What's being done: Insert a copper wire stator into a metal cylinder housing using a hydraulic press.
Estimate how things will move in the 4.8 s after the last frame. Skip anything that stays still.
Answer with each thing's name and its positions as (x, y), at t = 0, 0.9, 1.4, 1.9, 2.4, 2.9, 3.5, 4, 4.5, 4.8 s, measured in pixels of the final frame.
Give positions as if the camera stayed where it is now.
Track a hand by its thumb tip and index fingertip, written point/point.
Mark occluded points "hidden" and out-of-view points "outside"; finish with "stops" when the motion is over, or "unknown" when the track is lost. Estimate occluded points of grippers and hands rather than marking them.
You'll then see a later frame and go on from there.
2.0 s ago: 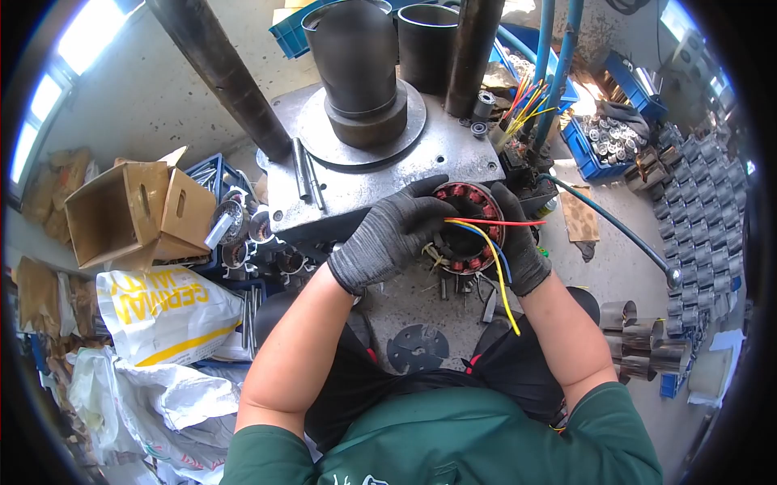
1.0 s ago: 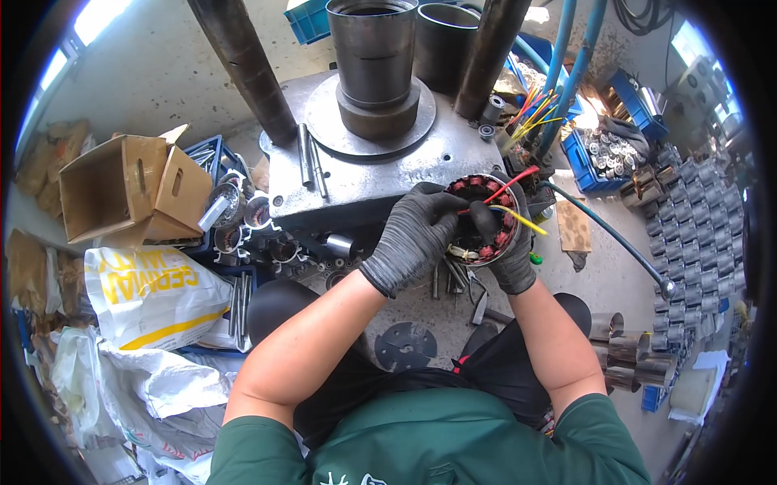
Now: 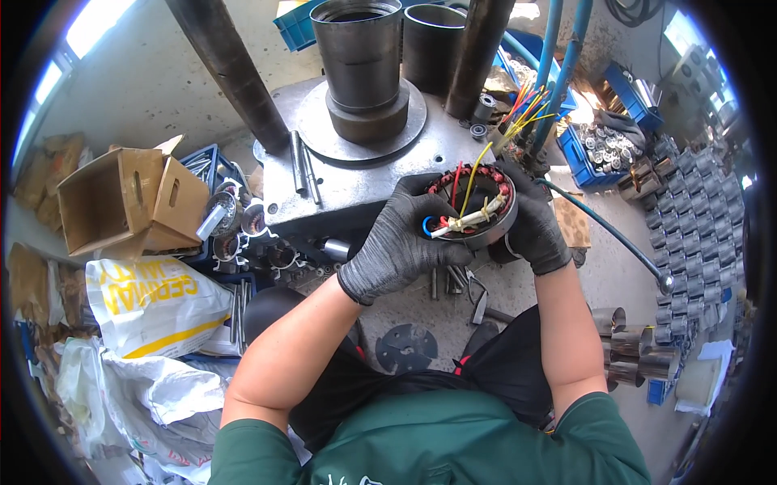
copper wire stator with coloured leads: (471, 206) (463, 205) (349, 91) outside outside (334, 7) (338, 6) outside hidden hidden
left hand: (465, 268)/(454, 216) (470, 252)/(463, 219) (371, 123)/(350, 92) outside (351, 13)/(315, 3) (351, 26)/(332, 18) (359, 23)/(339, 16) (365, 26)/(335, 15) (223, 321)/(227, 286) (222, 468)/(221, 457)
right hand: (503, 188)/(491, 162) (458, 231)/(483, 198) (489, 218)/(521, 164) (459, 225)/(463, 193) (450, 229)/(452, 198) (440, 235)/(439, 206) (430, 243)/(430, 212) (434, 253)/(428, 224) (454, 248)/(442, 235) (452, 254)/(435, 242)

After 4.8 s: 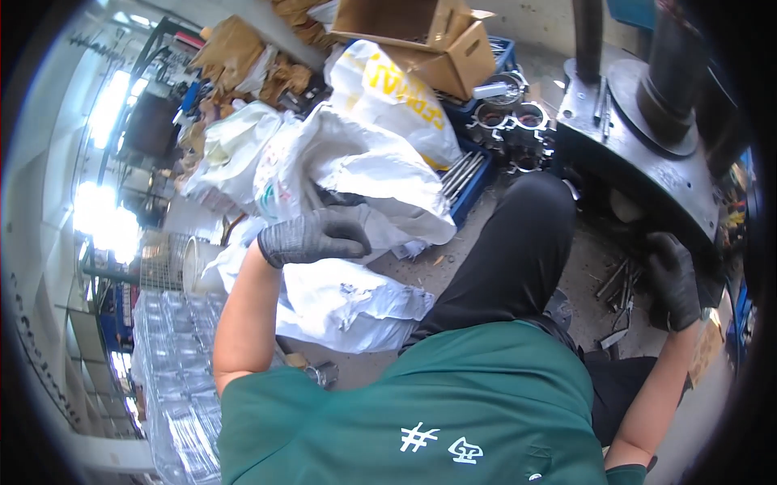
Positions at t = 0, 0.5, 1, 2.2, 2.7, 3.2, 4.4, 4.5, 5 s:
steel cylinder housing: hidden hidden hidden hidden (183, 194) (692, 222) (663, 291) (660, 293) (679, 281)
steel cylinder housing: hidden hidden hidden hidden (225, 220) (626, 247) (624, 243) (622, 246) (635, 247)
grey checked wrapping paper: hidden (265, 275) (279, 277) (273, 275) (194, 200) (683, 227) (661, 291) (658, 293) (671, 282)
left hand: (359, 254)/(363, 248) (285, 286)/(289, 285) (306, 288)/(310, 290) (294, 283)/(296, 281) (194, 229)/(184, 230) (633, 199)/(642, 183) (645, 300)/(659, 283) (634, 306)/(654, 289) (634, 275)/(641, 252)
right hand: (657, 259)/(654, 239) (645, 264)/(644, 246) (654, 268)/(655, 252) (633, 283)/(636, 268) (627, 256)/(626, 238) (706, 280)/(690, 238) (638, 289)/(656, 261) (637, 292)/(657, 261) (657, 283)/(669, 254)

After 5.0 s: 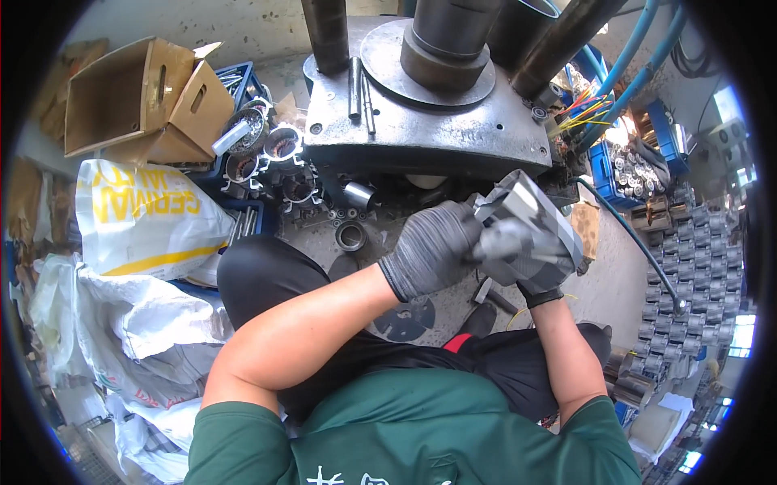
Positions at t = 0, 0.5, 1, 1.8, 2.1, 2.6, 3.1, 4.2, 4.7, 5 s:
steel cylinder housing: (532, 230) (548, 231) (551, 244) (508, 225) (463, 242) (408, 261) hidden hidden hidden hidden
steel cylinder housing: (460, 225) (474, 216) hidden hidden (415, 275) hidden hidden hidden hidden hidden
grey checked wrapping paper: (522, 236) (513, 247) (495, 245) (498, 282) (433, 172) (436, 166) (490, 235) (517, 198) (501, 212) (506, 214)
white woven sack: (152, 443) (152, 443) (152, 443) (152, 443) (152, 443) (152, 443) (152, 443) (152, 443) (230, 413) (233, 412)
left hand: (475, 259)/(471, 233) (470, 237)/(493, 213) (485, 227)/(493, 203) (457, 227)/(444, 212) (412, 156)/(407, 152) (422, 159)/(408, 151) (479, 258)/(482, 214) (85, 400)/(86, 395) (205, 432)/(206, 425) (213, 435)/(214, 426)
right hand: (505, 245)/(504, 204) (513, 258)/(529, 213) (520, 245)/(542, 207) (509, 239)/(499, 222) (443, 254)/(440, 251) (424, 260)/(429, 240) (493, 216)/(507, 184) (518, 189)/(507, 163) (487, 209)/(490, 174) (492, 211)/(497, 178)

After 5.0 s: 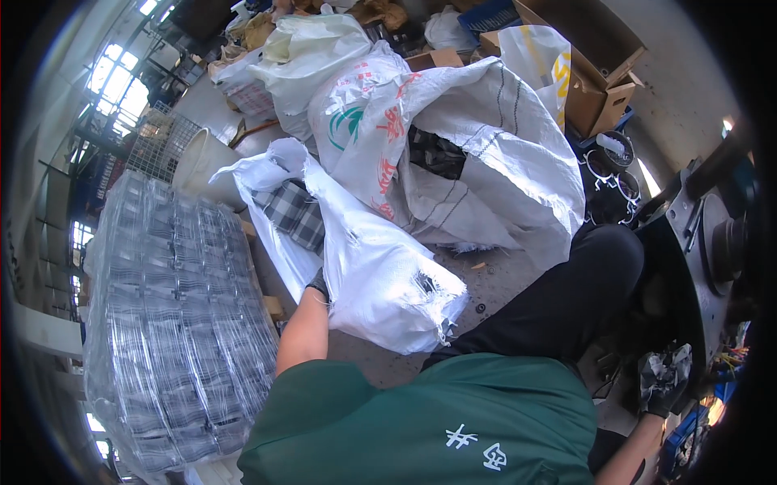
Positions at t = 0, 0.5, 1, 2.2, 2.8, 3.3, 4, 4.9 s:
steel cylinder housing: hidden hidden hidden (665, 361) (649, 373) (657, 393) (670, 390) (671, 421)
grey checked wrapping paper: (665, 367) (663, 368) (670, 362) (634, 431) (608, 430) (613, 445) (618, 433) (628, 443)
grey checked wrapping paper: (294, 212) (294, 212) hidden (653, 359) (631, 371) (639, 394) (650, 393) (657, 377)
white woven sack: (370, 267) (377, 261) (351, 246) (414, 219) stops
left hand: (322, 257)/(331, 254) (354, 257)/(353, 260) (286, 218)/(274, 218) (667, 341)/(669, 348) (668, 321)/(666, 309) (687, 357)/(680, 368) (672, 365)/(685, 352) (686, 361)/(688, 364)
right hand: (664, 357)/(682, 342) (662, 359)/(677, 341) (674, 361)/(685, 342) (657, 411)/(672, 391) (636, 389)/(644, 374) (642, 396)/(656, 383) (644, 386)/(663, 373) (659, 407)/(675, 396)

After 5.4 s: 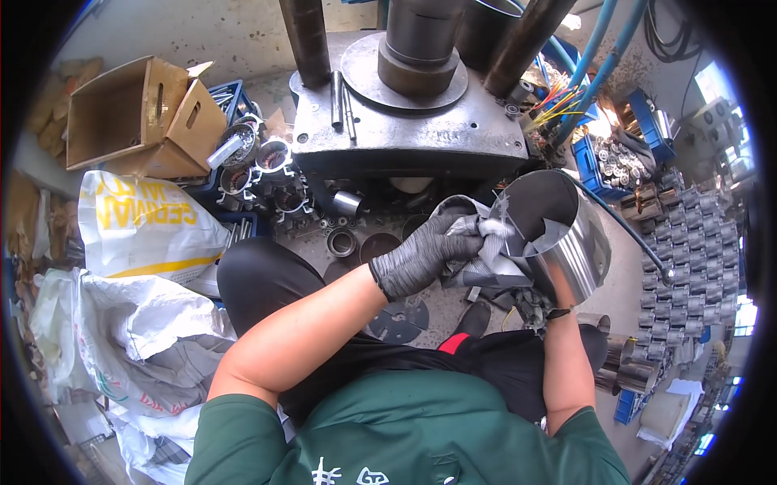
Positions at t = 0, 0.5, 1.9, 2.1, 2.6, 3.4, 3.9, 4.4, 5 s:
steel cylinder housing: (555, 236) (547, 244) (550, 245) (565, 234) (501, 226) (444, 277) (407, 307) stops
steel cylinder housing: (476, 240) (470, 245) (476, 264) (482, 247) (480, 264) (466, 289) (457, 291) (450, 293) (460, 295)
grey checked wrapping paper: (532, 309) (530, 313) (538, 314) (539, 308) (501, 303) (448, 294) (472, 221) (420, 177) (433, 180)
grey checked wrapping paper: (486, 242) (474, 249) (456, 248) (454, 232) (501, 303) (414, 289) (452, 271) (447, 239) (441, 231)
left hand: (483, 248)/(496, 231) (472, 232)/(490, 228) (414, 213)/(414, 200) (416, 262)/(414, 254) (480, 338)/(501, 321) (424, 265)/(423, 249) (476, 265)/(473, 212) (440, 210)/(423, 172) (431, 211)/(437, 180)
right hand: (520, 251)/(526, 222) (516, 255)/(519, 226) (546, 259)/(553, 238) (537, 264)/(546, 240) (520, 259)/(514, 247) (446, 299)/(451, 291) (480, 233)/(471, 203) (460, 272)/(463, 269) (511, 249)/(501, 213)

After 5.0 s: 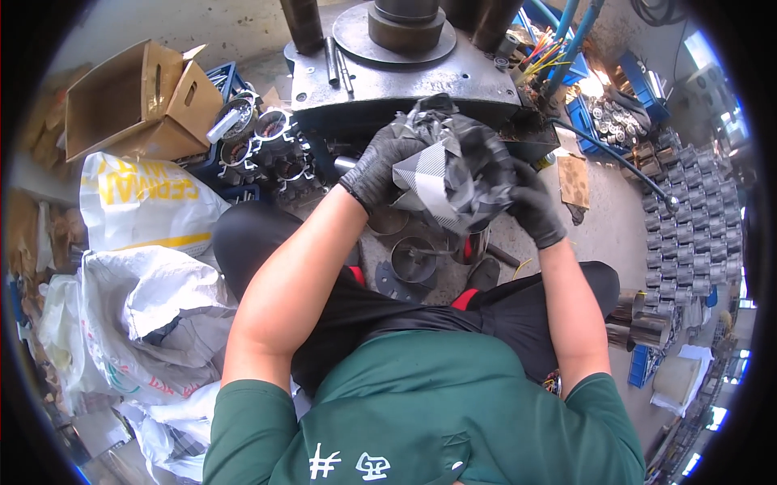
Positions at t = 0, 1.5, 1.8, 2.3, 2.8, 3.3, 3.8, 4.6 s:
steel cylinder housing: (467, 242) hidden hidden hidden (458, 218) (475, 193) (431, 72) outside
large white sack with red and green print: (152, 321) (154, 319) (152, 307) (178, 331) (125, 346) (125, 346) (125, 346) hidden
press lever with ball knob: (619, 158) (619, 158) (619, 158) (619, 158) (619, 158) (619, 158) (620, 164) (605, 75)
left hand: (431, 152)/(435, 125) (149, 282)/(140, 278) (148, 283)/(141, 277) (180, 335)/(174, 327) (226, 402)/(225, 384) (451, 219)/(468, 155) (413, 114)/(391, 90) outside
right hand: (513, 191)/(500, 160) (182, 289)/(159, 276) (168, 278)/(158, 253) (231, 156)/(220, 140) (470, 245)/(466, 226) (501, 228)/(497, 214) (663, 200)/(674, 192) (650, 73)/(676, 72)

